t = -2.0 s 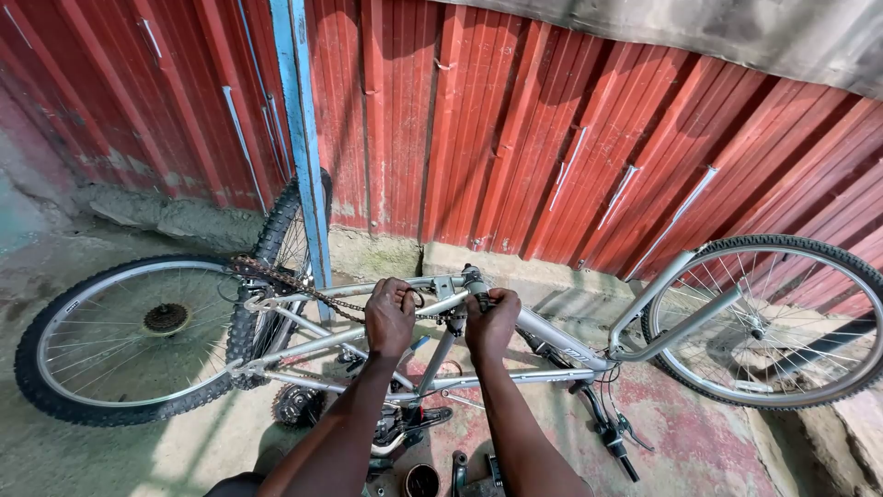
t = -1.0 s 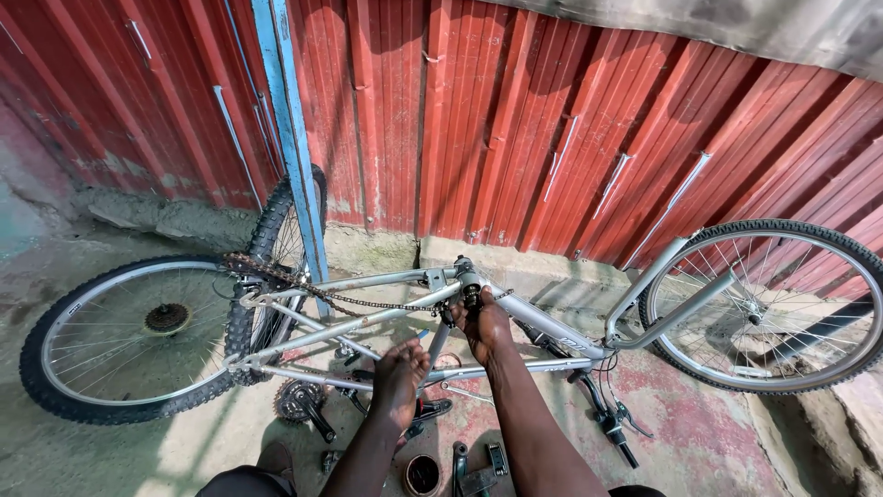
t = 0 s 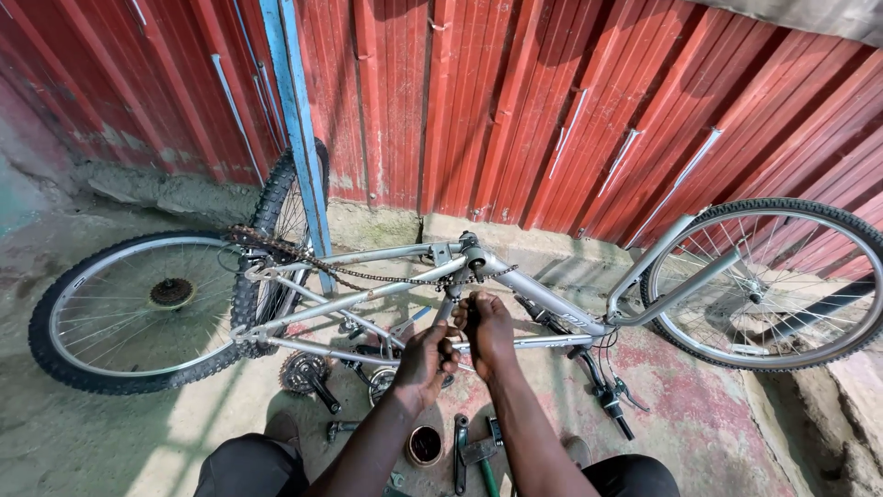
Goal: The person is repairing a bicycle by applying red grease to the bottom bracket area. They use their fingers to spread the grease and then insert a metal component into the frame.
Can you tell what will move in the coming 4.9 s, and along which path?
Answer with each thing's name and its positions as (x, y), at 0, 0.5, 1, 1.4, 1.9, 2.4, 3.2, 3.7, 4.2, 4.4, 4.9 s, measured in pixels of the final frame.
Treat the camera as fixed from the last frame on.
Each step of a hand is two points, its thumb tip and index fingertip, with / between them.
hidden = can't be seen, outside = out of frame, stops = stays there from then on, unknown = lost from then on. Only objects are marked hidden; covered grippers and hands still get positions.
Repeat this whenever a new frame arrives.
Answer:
metal ball bearing ring: (466, 302) (479, 330) (489, 350) (490, 354) (479, 378) (462, 403) (466, 331) (467, 305) stops
left hand: (442, 323)/(454, 331) (474, 341)/(478, 354) (480, 367)/(475, 379) (455, 380)/(455, 376) (448, 379)/(454, 374) (455, 408)/(454, 401) (459, 336)/(465, 324) (460, 308)/(462, 300) (439, 290)/(445, 286) (443, 276)/(454, 294) (465, 310)/(467, 304)
right hand: (483, 295)/(474, 297) (483, 334)/(483, 318) (502, 351)/(497, 334) (508, 349)/(484, 347) (497, 372)/(467, 387) (480, 390)/(458, 402) (474, 332)/(463, 333) (467, 305)/(463, 311) (464, 306)/(459, 311) (472, 310)/(469, 319) (480, 307)/(471, 310)

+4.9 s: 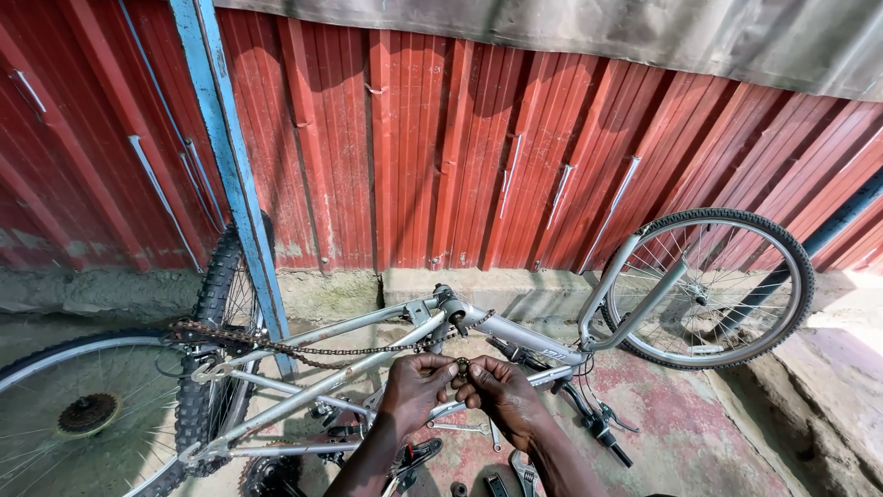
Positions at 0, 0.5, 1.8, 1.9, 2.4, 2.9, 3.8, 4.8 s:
metal ball bearing ring: (462, 367) (463, 369) (467, 372) (467, 372) (468, 376) (453, 364) (470, 376) (473, 387)
left hand: (455, 374)/(455, 366) (459, 370)/(461, 370) (462, 374)/(461, 373) (463, 374)/(461, 376) (466, 374)/(462, 375) (448, 361)/(448, 364) (463, 374)/(465, 375) (471, 381)/(469, 378)
right hand: (471, 369)/(463, 374) (466, 370)/(464, 377) (471, 372)/(465, 378) (471, 376)/(465, 380) (473, 376)/(476, 383) (496, 371)/(488, 370) (489, 370)/(479, 369) (487, 394)/(480, 383)

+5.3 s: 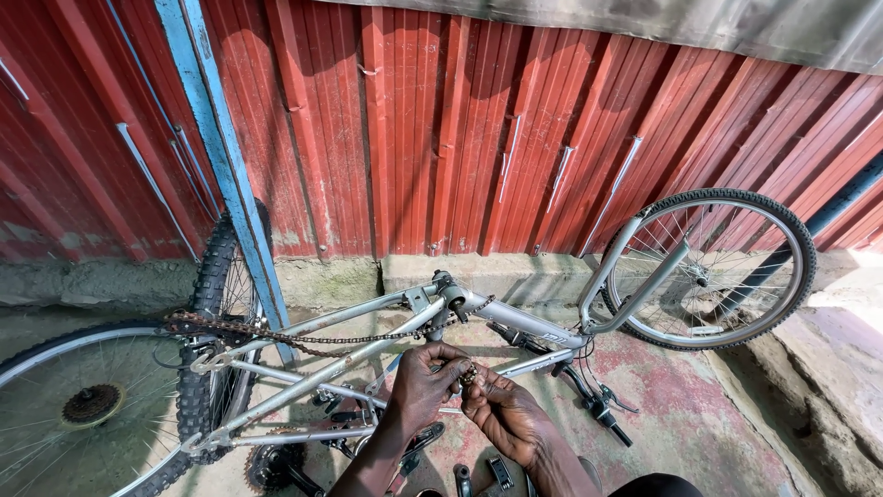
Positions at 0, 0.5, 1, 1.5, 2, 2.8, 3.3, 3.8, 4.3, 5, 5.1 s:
metal ball bearing ring: (468, 376) (467, 372) (468, 358) (460, 363) (491, 385) (491, 384) (497, 387) (500, 381) (502, 387) stops
left hand: (468, 368)/(466, 363) (468, 364)/(468, 361) (463, 351)/(468, 352) (459, 368)/(458, 361) (491, 390)/(490, 378) (494, 388)/(490, 373) (497, 389)/(495, 377) (503, 385)/(496, 375) (498, 386)/(491, 379) (499, 389)/(497, 393) (497, 389)/(499, 393)
right hand: (478, 387)/(470, 371) (479, 376)/(471, 372) (478, 365)/(466, 364) (499, 387)/(498, 382) (503, 373)/(494, 374) (503, 388)/(492, 379) (511, 391)/(499, 381) (513, 392)/(501, 382) (513, 392)/(502, 392) (517, 396)/(511, 398) (515, 396)/(508, 395)

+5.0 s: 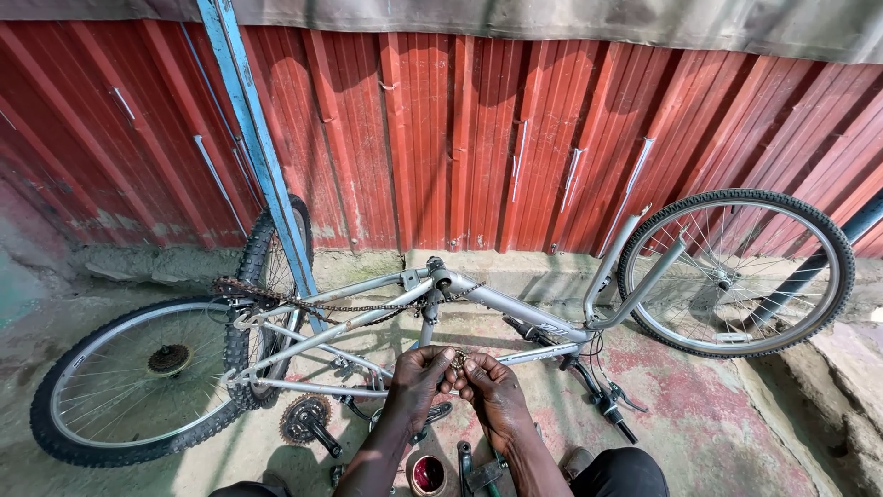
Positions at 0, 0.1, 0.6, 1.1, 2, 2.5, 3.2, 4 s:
metal ball bearing ring: (458, 360) (458, 360) (464, 361) (467, 358) (464, 361) (466, 359) (456, 363) (437, 380)
left hand: (454, 356)/(454, 360) (453, 356)/(456, 360) (455, 367)/(453, 361) (465, 364)/(465, 366) (457, 358)/(461, 366) (464, 364)/(461, 367) (443, 356)/(455, 365) (411, 348)/(443, 347)
right hand: (469, 363)/(463, 364) (467, 363)/(462, 362) (472, 359)/(469, 360) (475, 354)/(471, 354) (471, 357)/(469, 352) (472, 358)/(469, 354) (471, 358)/(458, 353) (439, 390)/(446, 375)

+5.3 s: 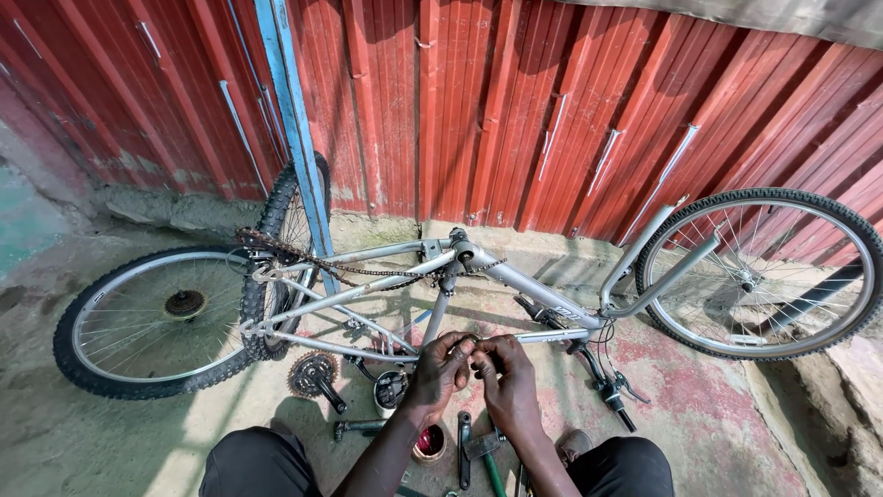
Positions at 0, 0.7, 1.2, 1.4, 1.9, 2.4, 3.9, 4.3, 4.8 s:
metal ball bearing ring: (468, 345) (450, 351) hidden hidden hidden hidden hidden hidden hidden
dark bottom bracket cup: (468, 345) (448, 350) (400, 375) (397, 375) (404, 376) (406, 376) hidden hidden hidden
dark metal bottom bracket spindle: (468, 264) (468, 264) (465, 262) (467, 265) (472, 276) (477, 287) (440, 337) (428, 328) (412, 323)
left hand: (472, 346)/(478, 341) (456, 363)/(454, 345) (415, 379)/(415, 370) (412, 377)/(412, 370) (414, 376)/(417, 371) (411, 373)/(415, 377) (452, 347)/(452, 361) (432, 347)/(438, 341) (424, 341)/(423, 349)
right hand: (477, 356)/(476, 355) (464, 360)/(458, 362) (470, 258)/(457, 276) (475, 268)/(464, 290) (484, 287)/(472, 304) (488, 301)/(476, 317) (483, 410)/(521, 362) (466, 438)/(475, 401) (457, 449)/(468, 435)

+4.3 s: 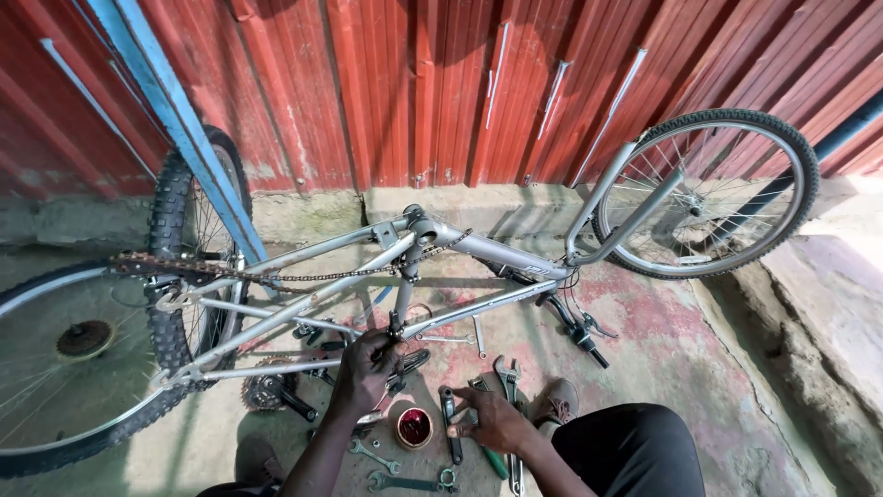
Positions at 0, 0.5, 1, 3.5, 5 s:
dark metal bottom bracket spindle: (390, 335) (371, 334) (378, 332) (365, 326) (404, 418)
left hand: (398, 351)/(403, 342) (388, 346)/(388, 354) (395, 347)/(394, 348) (386, 338)/(378, 350) (422, 432)/(413, 446)
right hand: (451, 436)/(453, 392) (442, 444)/(450, 425) (450, 456)/(453, 425) (415, 391)/(423, 362) (459, 452)/(466, 458)

